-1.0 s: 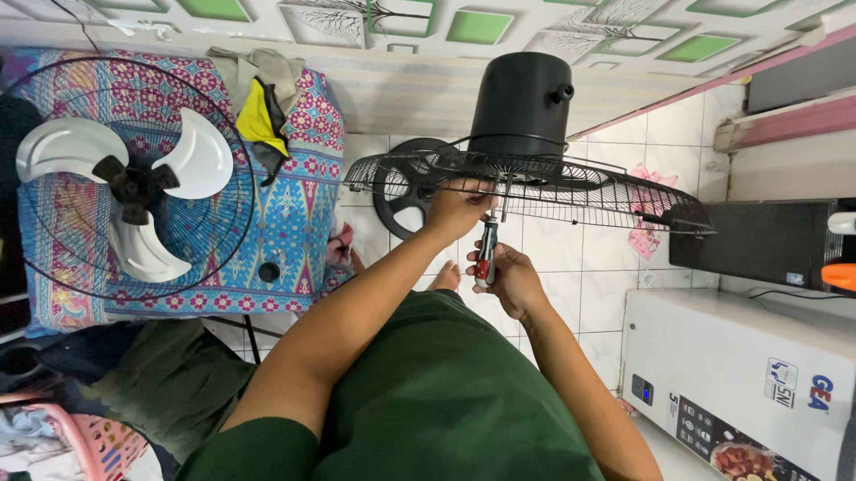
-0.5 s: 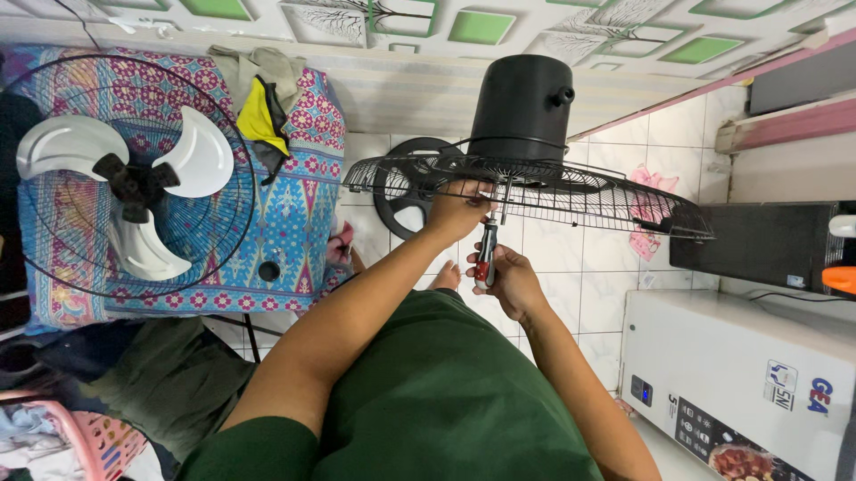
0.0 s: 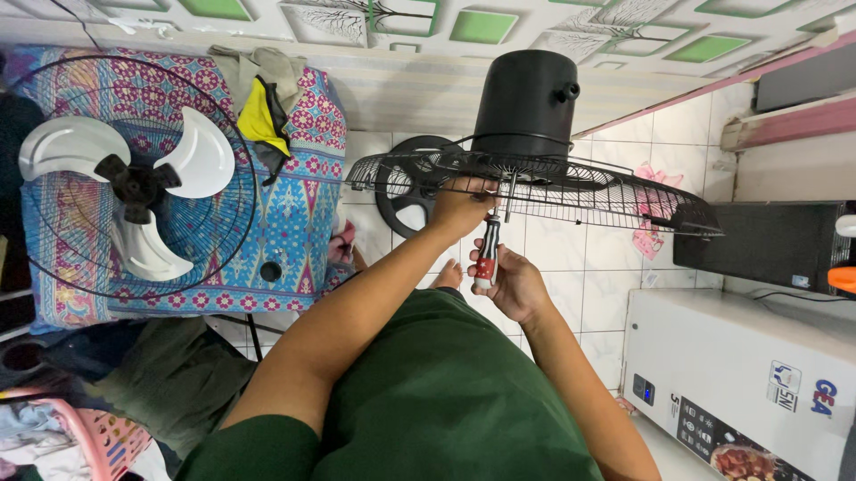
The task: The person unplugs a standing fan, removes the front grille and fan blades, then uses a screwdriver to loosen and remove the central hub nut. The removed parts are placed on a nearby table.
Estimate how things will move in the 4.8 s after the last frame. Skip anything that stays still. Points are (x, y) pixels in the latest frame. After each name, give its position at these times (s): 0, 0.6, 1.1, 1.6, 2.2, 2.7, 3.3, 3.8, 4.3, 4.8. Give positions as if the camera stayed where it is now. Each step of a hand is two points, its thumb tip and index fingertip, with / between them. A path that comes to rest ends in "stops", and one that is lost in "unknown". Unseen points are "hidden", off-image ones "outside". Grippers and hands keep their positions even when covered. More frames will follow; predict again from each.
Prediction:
red and black handled screwdriver: (490, 249) (489, 246) (485, 236) (488, 237) (485, 240) (488, 241) (484, 238) (488, 233) (492, 233) (494, 229)
left hand: (497, 200)/(497, 189) (502, 205)/(502, 208) (498, 198)/(500, 206) (493, 217)/(490, 220) (498, 224)/(486, 227) (497, 227)/(485, 232) (491, 219)/(489, 225) (481, 206)/(488, 206) (477, 182)/(487, 179) (480, 178)/(484, 178)
right hand: (502, 244)/(477, 243) (481, 250)/(485, 250) (481, 262)/(473, 254) (480, 255)/(474, 254) (480, 261)/(482, 249) (479, 271)/(484, 264) (481, 267)/(475, 259) (493, 266)/(481, 250) (494, 259)/(484, 257) (490, 250)/(480, 251)

